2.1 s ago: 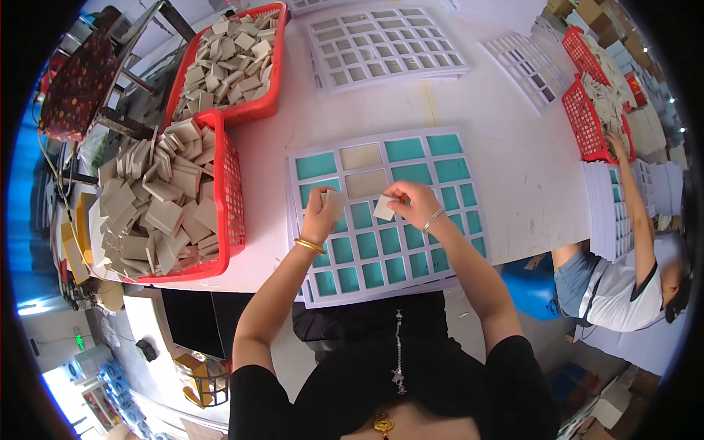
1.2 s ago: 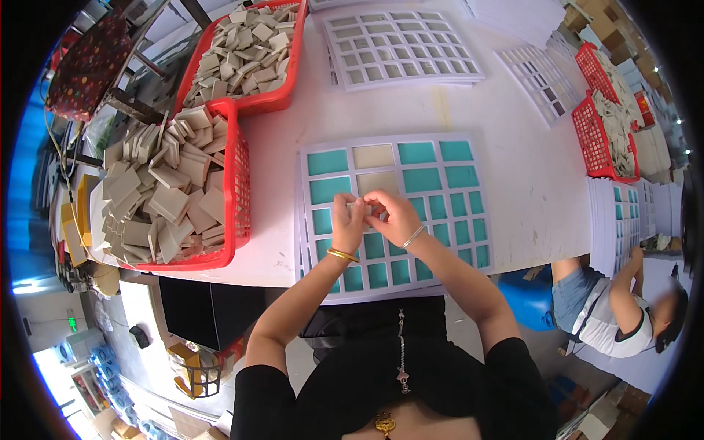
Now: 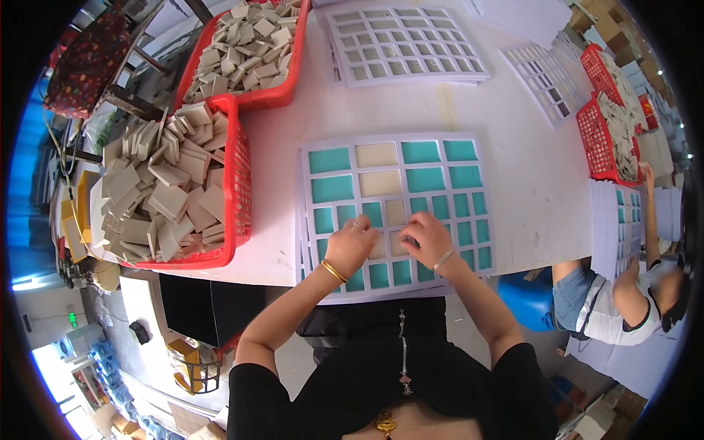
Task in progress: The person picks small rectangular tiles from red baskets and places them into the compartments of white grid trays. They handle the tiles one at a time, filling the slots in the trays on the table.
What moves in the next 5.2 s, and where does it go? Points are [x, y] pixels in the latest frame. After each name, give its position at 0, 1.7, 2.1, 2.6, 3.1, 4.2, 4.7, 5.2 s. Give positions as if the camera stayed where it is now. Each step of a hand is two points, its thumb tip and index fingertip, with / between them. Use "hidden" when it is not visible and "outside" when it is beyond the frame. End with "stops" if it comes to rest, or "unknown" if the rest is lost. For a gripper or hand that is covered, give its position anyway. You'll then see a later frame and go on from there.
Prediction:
white grid tray with teal slots: [396, 216] [396, 216] [396, 216] [400, 212] [538, 210] stops
small beige tile: [399, 242] [393, 242] [545, 238] stops
small beige tile: [376, 245] [534, 238] stops
large beige tile: hidden hidden hidden hidden hidden [174, 211] [319, 160] [427, 135]
large beige tile: hidden hidden hidden hidden hidden [162, 218] [309, 183] [378, 186]
left hand: [372, 238]/[373, 236] [365, 209]/[367, 202] [344, 214]/[351, 195] [328, 241]/[312, 218] [469, 238]/[475, 205] [162, 214]/[143, 197] [283, 172]/[275, 149] [363, 192]/[356, 176]
right hand: [405, 243]/[407, 237] [406, 254]/[402, 241] [427, 234]/[430, 213] [496, 223]/[499, 217] [604, 223]/[615, 227] [196, 219]/[196, 198] [336, 168]/[339, 158] [435, 145]/[436, 145]

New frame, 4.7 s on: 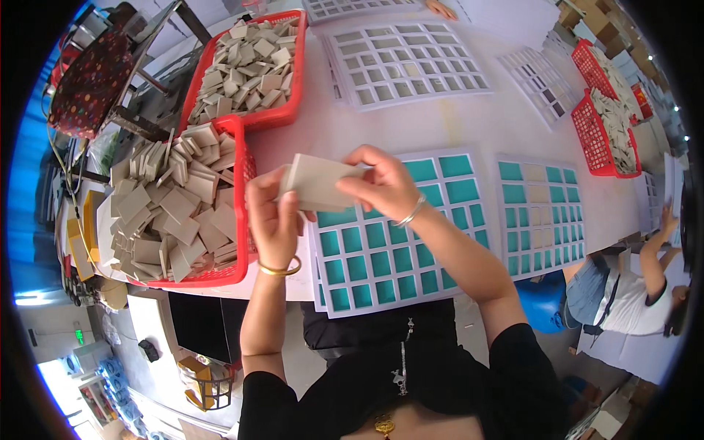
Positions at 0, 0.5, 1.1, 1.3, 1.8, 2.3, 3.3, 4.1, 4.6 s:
large beige tile: [324, 179] [428, 146] [385, 162] [376, 175] stops
large beige tile: [317, 201] [382, 199] stops
small beige tile: hidden hidden hidden hidden hidden hidden [254, 67] [347, 199] [368, 232]
left hand: [290, 192]/[281, 171] [367, 206]/[359, 191] [365, 211]/[367, 202] [369, 219]/[374, 213] [370, 209]/[372, 205] [270, 86]/[258, 74] [262, 70]/[257, 67] [347, 201]/[343, 192] [360, 236]/[362, 218]
right hand: [341, 186]/[343, 176] [433, 156]/[434, 156] [393, 162]/[394, 154] [385, 170]/[382, 165] [385, 177]/[380, 177] [386, 194]/[379, 194] [380, 186]/[378, 177] [395, 212]/[396, 198] [402, 230]/[400, 218]

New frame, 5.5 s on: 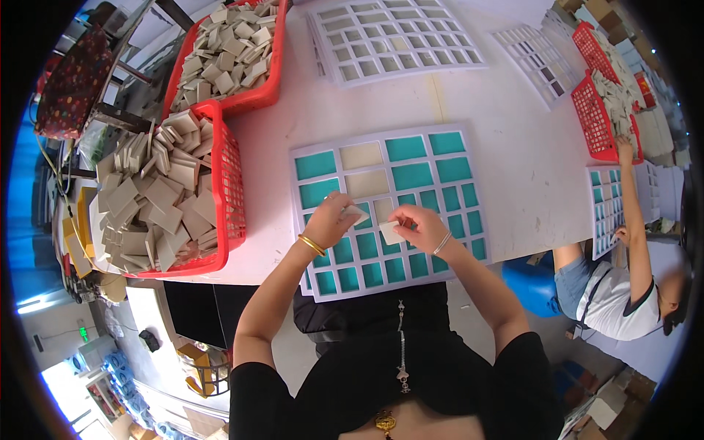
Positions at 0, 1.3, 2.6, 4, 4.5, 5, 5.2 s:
white grid tray with teal slots: [389, 212] [389, 212] [389, 212] [511, 191] [530, 203] [539, 206] [539, 206]
small beige tile: [356, 214] [532, 205] stops
small beige tile: [392, 232] [384, 215] [512, 254] stops
small beige tile: hidden hidden [365, 245] [530, 229] stops
left hand: [353, 215]/[350, 206] [350, 163]/[349, 163] [363, 237]/[363, 234] [446, 231]/[441, 201] [362, 223]/[362, 204] [200, 239]/[189, 224] [186, 237]/[181, 228]
right hand: [396, 229]/[394, 220] [396, 246]/[401, 249] [456, 237]/[457, 228] [583, 224]/[582, 223] [551, 167]/[564, 157] [206, 204]/[198, 194] [206, 210]/[206, 204]

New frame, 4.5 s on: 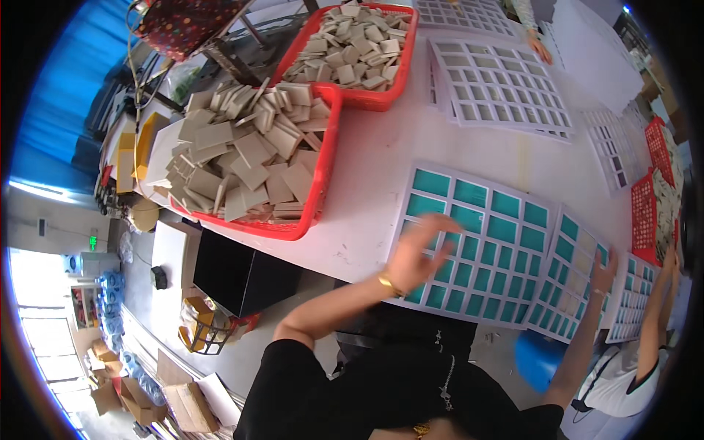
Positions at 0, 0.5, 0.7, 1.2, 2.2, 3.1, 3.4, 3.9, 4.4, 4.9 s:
large beige tile: hidden [287, 179] [284, 186] [426, 130] [476, 193] stops
large beige tile: hidden hidden [234, 186] [315, 170] [471, 220] stops
small beige tile: hidden hidden hidden hidden hidden hidden hidden [464, 147] [475, 238] [471, 248]
small beige tile: hidden hidden hidden hidden hidden hidden hidden [461, 148] [468, 234] [450, 242]
left hand: [445, 246]/[455, 229] [276, 204]/[271, 186] [264, 197]/[263, 186] [279, 184]/[272, 178] [444, 229]/[449, 229] [371, 69]/[366, 59] [369, 62]/[356, 52] [455, 157]/[467, 137] [467, 228]/[467, 217] [447, 235]/[447, 230]
right hand: [599, 253]/[613, 247] [299, 175]/[293, 162] [291, 180]/[292, 175] [443, 131]/[449, 115] [483, 192]/[484, 187] [470, 211]/[472, 212] [468, 211]/[470, 211] [486, 172]/[480, 165] [479, 230]/[478, 226] [477, 245]/[475, 240]

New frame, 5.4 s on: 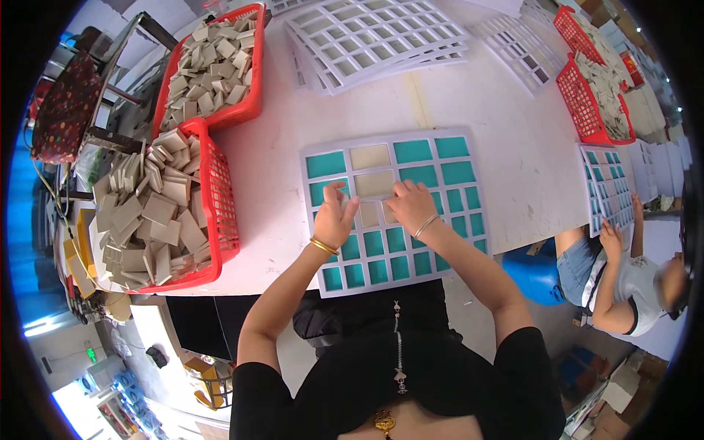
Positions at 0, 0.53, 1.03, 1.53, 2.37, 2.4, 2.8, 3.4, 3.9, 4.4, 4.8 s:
white grid tray with teal slots: [395, 210] [395, 210] [395, 210] [395, 210] [395, 210] [395, 210] [395, 210] [389, 211] [485, 198] [546, 191] [546, 191]
small beige tile: [389, 211] [472, 201] [551, 191] stops
small beige tile: hidden [375, 194] [417, 206] [396, 248] [393, 242] [393, 242] [392, 243] [552, 213] stops
small beige tile: hidden hidden hidden [222, 84] [369, 246] [369, 246] [370, 247] [541, 214] stops
left hand: [357, 201]/[344, 185] [373, 191]/[363, 166] [240, 89]/[236, 77] [230, 79]/[224, 73] [367, 240]/[371, 234] [367, 239]/[371, 234] [361, 256]/[369, 250] [318, 238]/[302, 217] [414, 224]/[408, 192] [299, 115]/[284, 105] [291, 95]/[279, 90]
right hand: [396, 207]/[395, 206] [372, 201]/[371, 192] [424, 204]/[424, 191] [403, 239]/[398, 236] [407, 243]/[402, 242] [406, 244]/[402, 242] [402, 249]/[397, 244] [462, 218]/[480, 196] [558, 190]/[579, 190] [461, 113]/[461, 108] [432, 87]/[447, 72]

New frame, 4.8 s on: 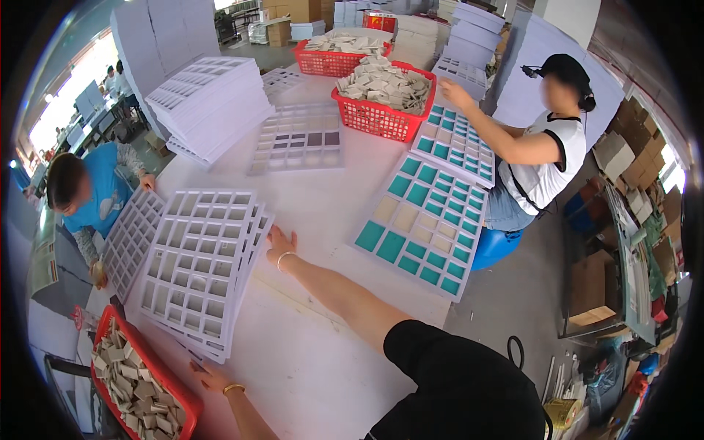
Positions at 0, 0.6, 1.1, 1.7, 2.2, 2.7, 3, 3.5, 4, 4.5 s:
stack of white grid trays with gray slots: [204, 264] [267, 315] [334, 373] [338, 395] stops
large beige tile: hidden hidden hidden hidden outside outside [264, 380] [300, 317] [305, 361] [301, 394]
large beige tile: hidden hidden hidden outside outside outside outside [269, 400] [276, 382] [273, 382]
left hand: [201, 361]/[189, 363] [263, 422]/[259, 422] outside outside outside outside unknown
right hand: [273, 253]/[270, 227] [350, 292]/[350, 267] [442, 351]/[435, 321] [425, 309]/[420, 306] outside outside [272, 371]/[259, 355] [316, 311]/[307, 293] [314, 348]/[303, 337] [304, 379]/[297, 376]

